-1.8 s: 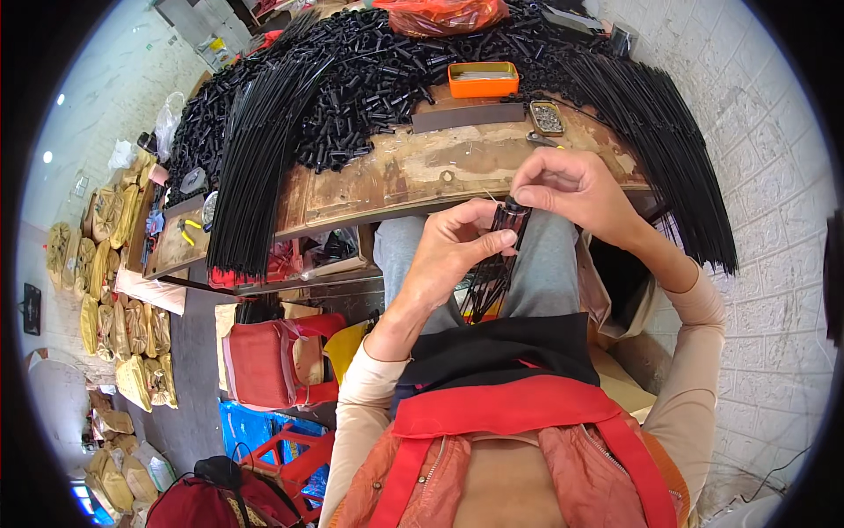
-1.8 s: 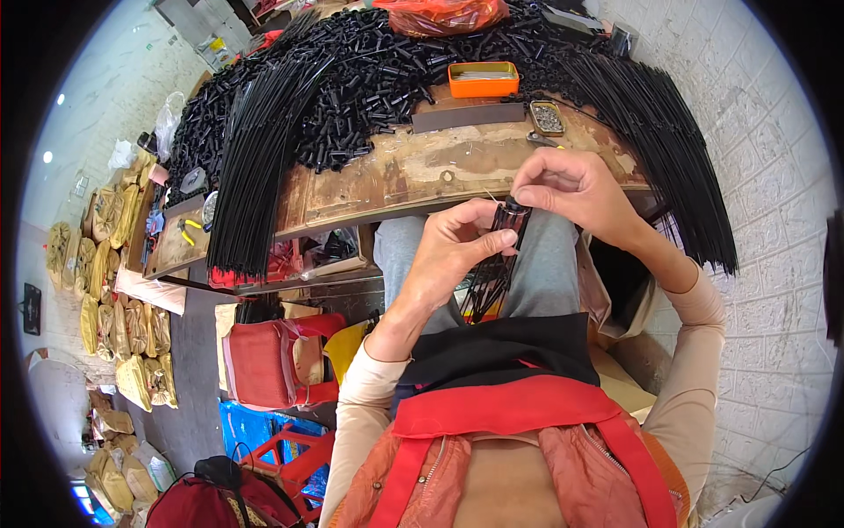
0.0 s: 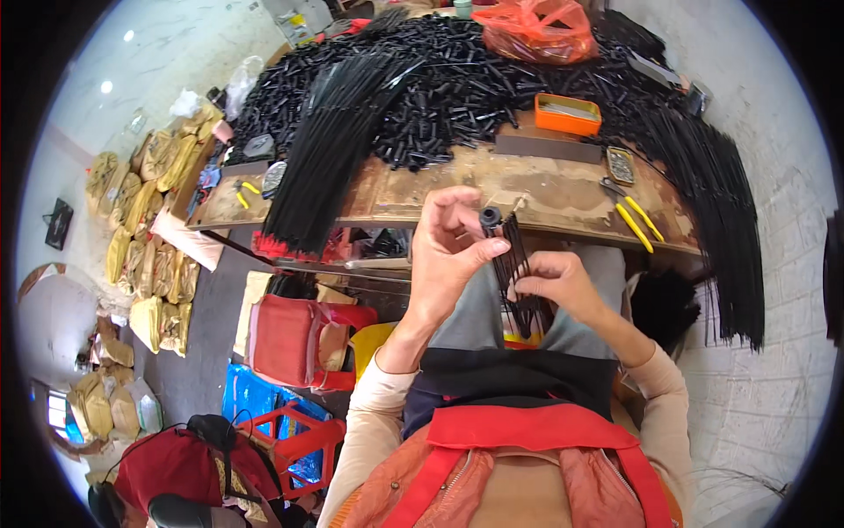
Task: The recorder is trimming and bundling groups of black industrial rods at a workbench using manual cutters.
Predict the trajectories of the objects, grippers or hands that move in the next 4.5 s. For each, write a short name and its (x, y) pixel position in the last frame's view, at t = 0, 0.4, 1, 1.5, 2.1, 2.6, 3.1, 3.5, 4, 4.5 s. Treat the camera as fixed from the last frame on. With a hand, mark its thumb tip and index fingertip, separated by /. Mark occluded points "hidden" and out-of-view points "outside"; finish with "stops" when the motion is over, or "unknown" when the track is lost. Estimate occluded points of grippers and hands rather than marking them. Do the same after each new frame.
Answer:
black rod assembly with plastic cap: (512, 271) (492, 253) (488, 248) (482, 249) (486, 257) (508, 254) (506, 264) (506, 273) (518, 297) (527, 291)
yellow-handled end cutters: (629, 210) (629, 210) (629, 210) (629, 210) (629, 210) (624, 193) (602, 234) (583, 221) (603, 258) (614, 278)
left hand: (505, 241)/(479, 203) (480, 214)/(468, 181) (463, 192)/(470, 175) (472, 198)/(462, 172) (484, 215)/(479, 185) (522, 245)/(521, 239) (527, 245)/(531, 229) (532, 264)/(537, 229) (540, 317)/(552, 268) (548, 297)/(558, 270)
right hand: (519, 286)/(515, 277) (493, 273)/(494, 273) (482, 268)/(486, 268) (477, 261)/(480, 259) (499, 268)/(495, 269) (626, 219)/(640, 202) (580, 275)/(565, 252) (562, 274)/(553, 223) (592, 333)/(582, 297) (596, 351)/(589, 324)

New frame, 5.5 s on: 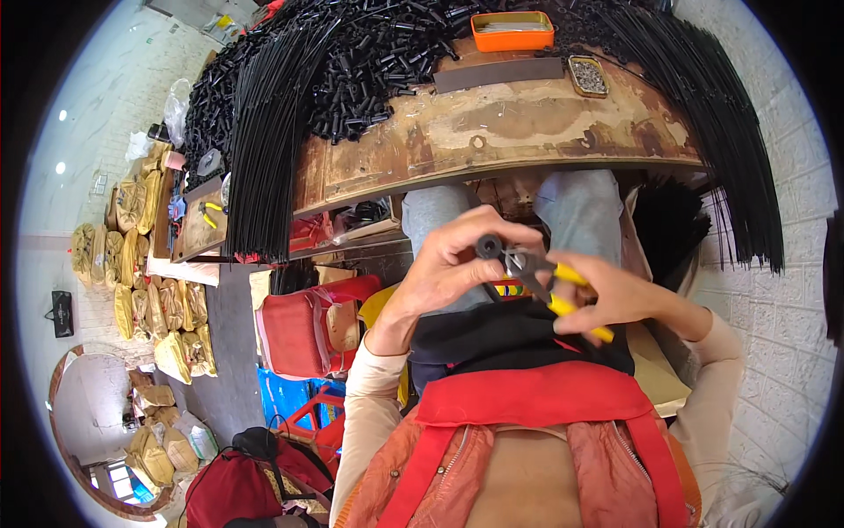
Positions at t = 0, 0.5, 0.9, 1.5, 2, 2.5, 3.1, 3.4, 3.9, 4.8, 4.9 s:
black rod assembly with plastic cap: (492, 259) (481, 257) (481, 260) (476, 216) (465, 185) (471, 207) (488, 229) (489, 231) (486, 229) (479, 228) (478, 228)
yellow-handled end cutters: (554, 284) (557, 249) (549, 259) (565, 149) (574, 71) (580, 56) (557, 130) (548, 142) (536, 115) (581, 94) (580, 97)
left hand: (512, 273)/(530, 215) (501, 252)/(511, 218) (500, 252)/(496, 243) (460, 202)/(498, 171) (426, 143)/(476, 150) (446, 165)/(485, 164) (472, 181)/(506, 158) (475, 179)/(510, 159) (471, 178)/(503, 156) (456, 173)/(491, 153) unknown
right hand: (569, 318)/(548, 280) (553, 266)/(551, 246) (558, 276)/(571, 278) (587, 175)/(579, 155) (609, 84)/(593, 71) (567, 82)/(565, 89) (531, 168)/(533, 169) (527, 178)/(527, 175) (527, 144)/(522, 148) (559, 118)/(552, 116) (560, 108)/(551, 109)

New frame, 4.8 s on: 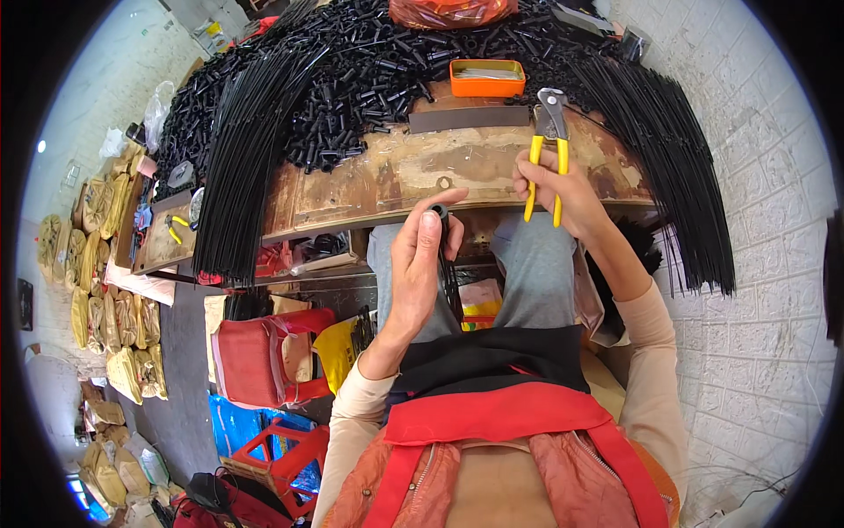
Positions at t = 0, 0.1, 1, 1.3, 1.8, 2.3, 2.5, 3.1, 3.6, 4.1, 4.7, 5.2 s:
black rod assembly with plastic cap: (446, 264) (445, 264) (440, 261) (458, 271) (452, 274) (455, 275) (455, 274) (455, 271) (450, 281) (444, 272) (447, 282) (462, 279)
yellow-handled end cutters: (549, 148) (546, 149) (543, 155) (538, 216) (528, 226) (522, 238) (520, 239) (515, 247) (517, 220) (514, 263) (526, 273) (535, 281)
right hand: (524, 166)/(517, 164) (525, 157)/(517, 157) (514, 183)/(508, 177) (502, 231)/(499, 220) (502, 233)/(498, 225) (497, 237)/(494, 225) (497, 236)/(494, 224) (500, 238)/(493, 224) (492, 237)/(494, 221) (522, 282)/(527, 282) (525, 286)/(547, 303) (539, 301)/(536, 297)

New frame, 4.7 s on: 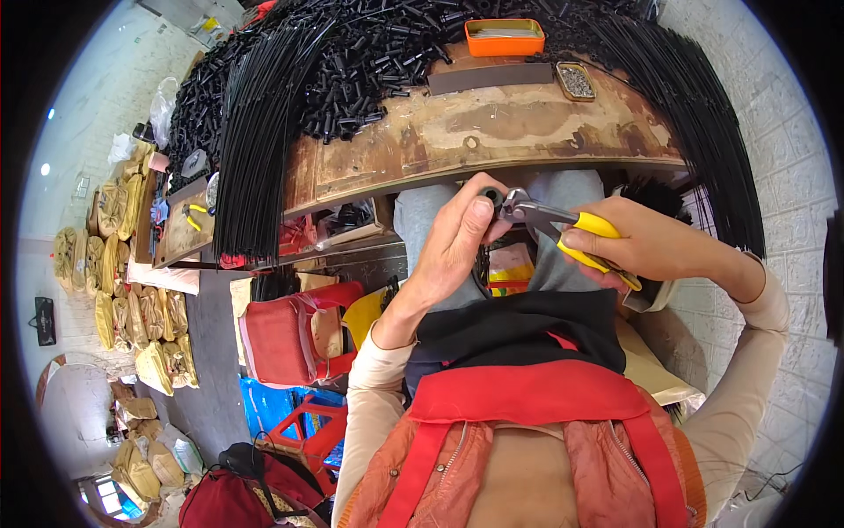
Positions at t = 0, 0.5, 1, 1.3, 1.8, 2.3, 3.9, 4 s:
black rod assembly with plastic cap: (484, 243) (499, 239) (208, 225) (305, 293) (371, 332) hidden hidden hidden
yellow-handled end cutters: (570, 230) (579, 239) (637, 125) (637, 134) stops
bunch of thin black rods: hidden hidden hidden hidden hidden (740, 62) (405, 72) (416, 71)
left hand: (486, 200)/(510, 210) (506, 213)/(522, 222) (106, 116)/(144, 89) (352, 242)/(356, 242) (364, 279)/(354, 277) (375, 282)/(364, 276) (422, 139)/(450, 153) (431, 136)/(460, 152)
right hand: (567, 246)/(588, 263) (581, 262)/(577, 258) (624, 136)/(635, 126) (647, 117)/(652, 111) (694, 107)/(698, 100) (695, 57)/(703, 60) (646, 90)/(655, 90) (649, 98)/(657, 98)

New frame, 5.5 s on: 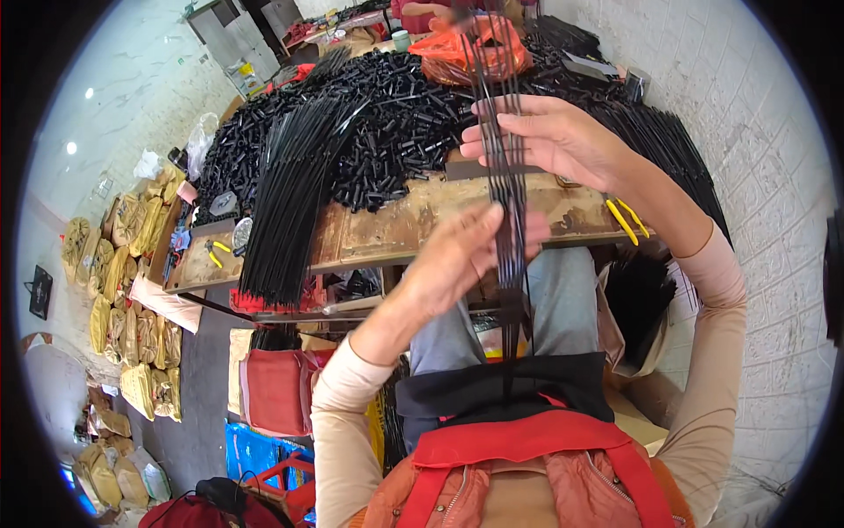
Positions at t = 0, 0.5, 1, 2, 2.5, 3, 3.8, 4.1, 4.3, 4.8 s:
bunch of thin black rods: (505, 205) (502, 208) (498, 227) (482, 184) (480, 177) (476, 191) stops
left hand: (498, 203)/(529, 207) (501, 225)/(524, 222) (452, 192)/(496, 198) (481, 222)/(486, 201) (491, 228)/(496, 199) (482, 194)/(486, 175) (483, 193)/(487, 177) (486, 200)/(491, 182) stops
right hand: (505, 116)/(475, 116) (506, 139)/(473, 136) (495, 261)/(483, 253) (497, 247)/(482, 216) (515, 128)/(514, 129) (542, 186)/(506, 164) (550, 187)/(516, 164) (538, 185)/(520, 167) (536, 189)/(519, 172) (549, 194)/(529, 167)

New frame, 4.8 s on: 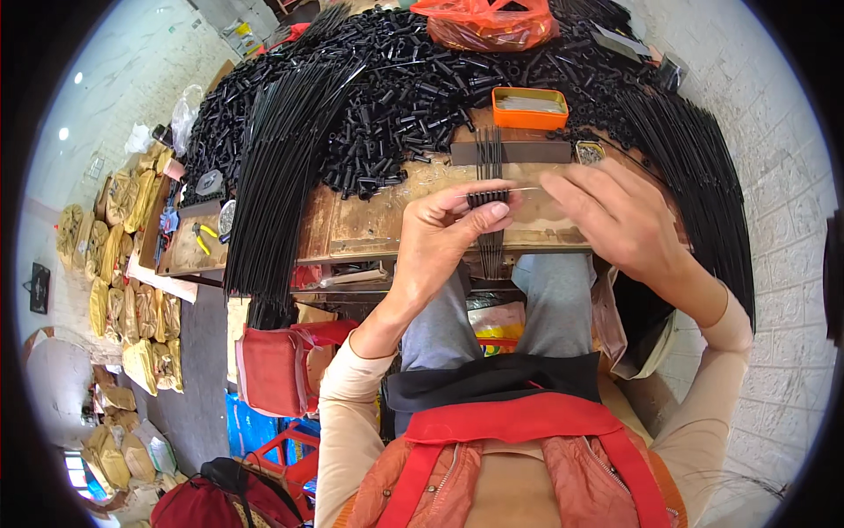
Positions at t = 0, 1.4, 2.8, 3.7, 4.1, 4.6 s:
thin silver wire: (514, 190) (497, 244) stops
left hand: (504, 211)/(508, 182) (499, 260)/(514, 207) (488, 248)/(517, 205) (501, 260)/(514, 207) stops
right hand: (577, 216)/(557, 185) (526, 96)/(524, 91) (533, 99)/(532, 96) (524, 144)/(504, 130) (523, 144)/(502, 130) (507, 132)/(500, 127)

